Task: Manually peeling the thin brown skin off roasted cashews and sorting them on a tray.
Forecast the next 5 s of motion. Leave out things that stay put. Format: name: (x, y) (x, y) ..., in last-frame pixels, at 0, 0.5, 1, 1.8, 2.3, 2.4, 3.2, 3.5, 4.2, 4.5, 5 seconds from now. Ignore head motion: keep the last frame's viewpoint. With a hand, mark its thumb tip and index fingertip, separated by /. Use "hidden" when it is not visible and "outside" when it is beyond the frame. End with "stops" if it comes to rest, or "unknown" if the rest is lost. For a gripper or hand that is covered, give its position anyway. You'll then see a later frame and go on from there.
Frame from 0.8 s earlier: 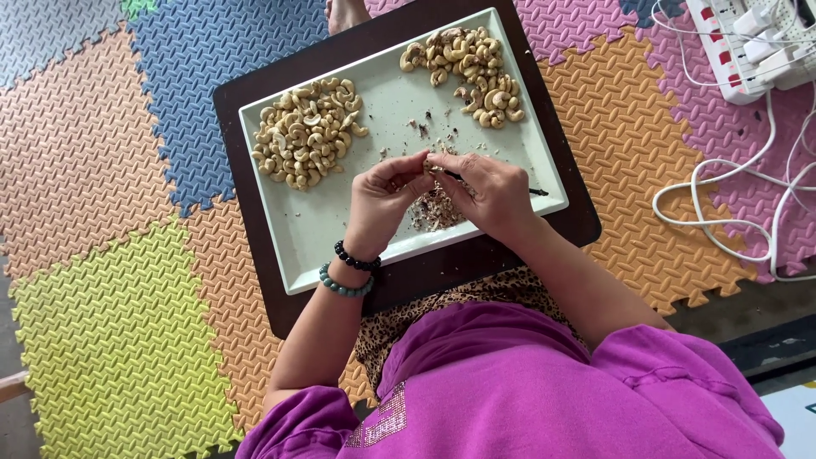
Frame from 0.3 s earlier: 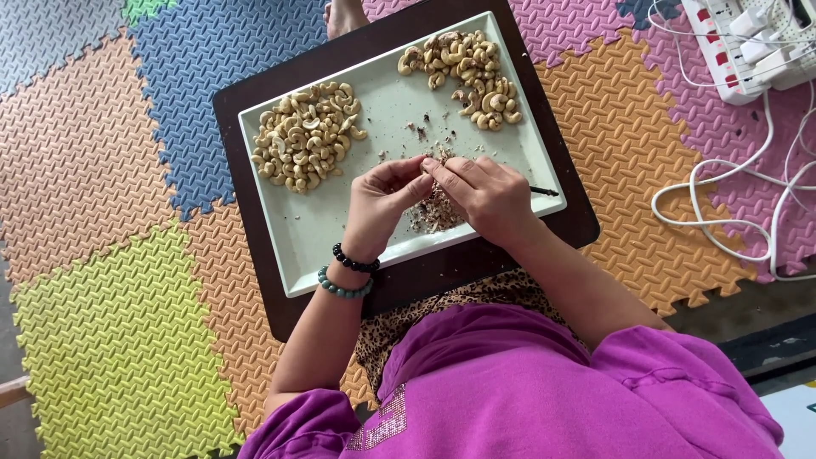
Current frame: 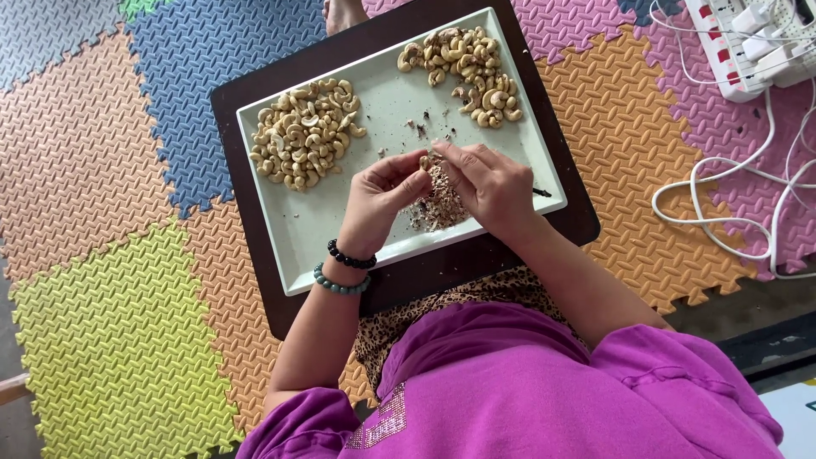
left hand: (426, 174)/(422, 154) (410, 165)/(409, 152) (422, 175)/(417, 149) (419, 172)/(424, 156) (417, 169)/(423, 149) (418, 170)/(423, 150) (417, 173)/(424, 157) (424, 175)/(427, 158) stops
right hand: (447, 166)/(437, 146) (437, 176)/(429, 165) (438, 174)/(433, 166) (441, 176)/(430, 163) stops

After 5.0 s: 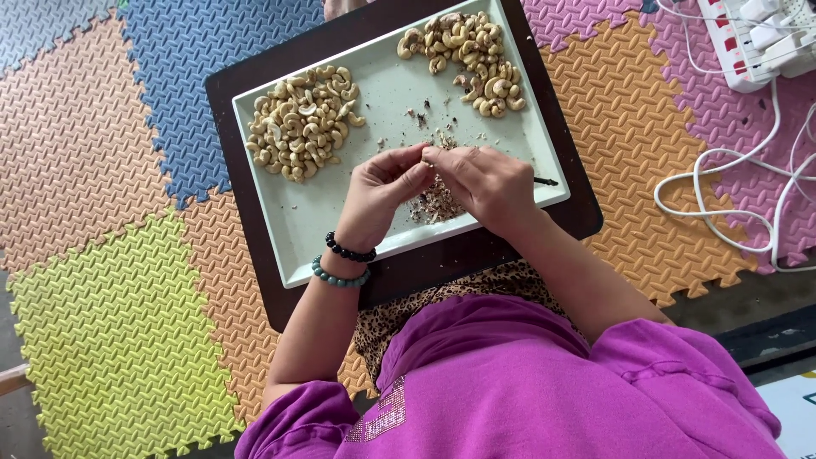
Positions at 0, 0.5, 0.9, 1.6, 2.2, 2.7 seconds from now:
left hand: (423, 168)/(423, 147) (432, 171)/(420, 151) (431, 169)/(414, 146) (434, 171)/(419, 150) (427, 167)/(416, 149) (351, 122)/(347, 119)

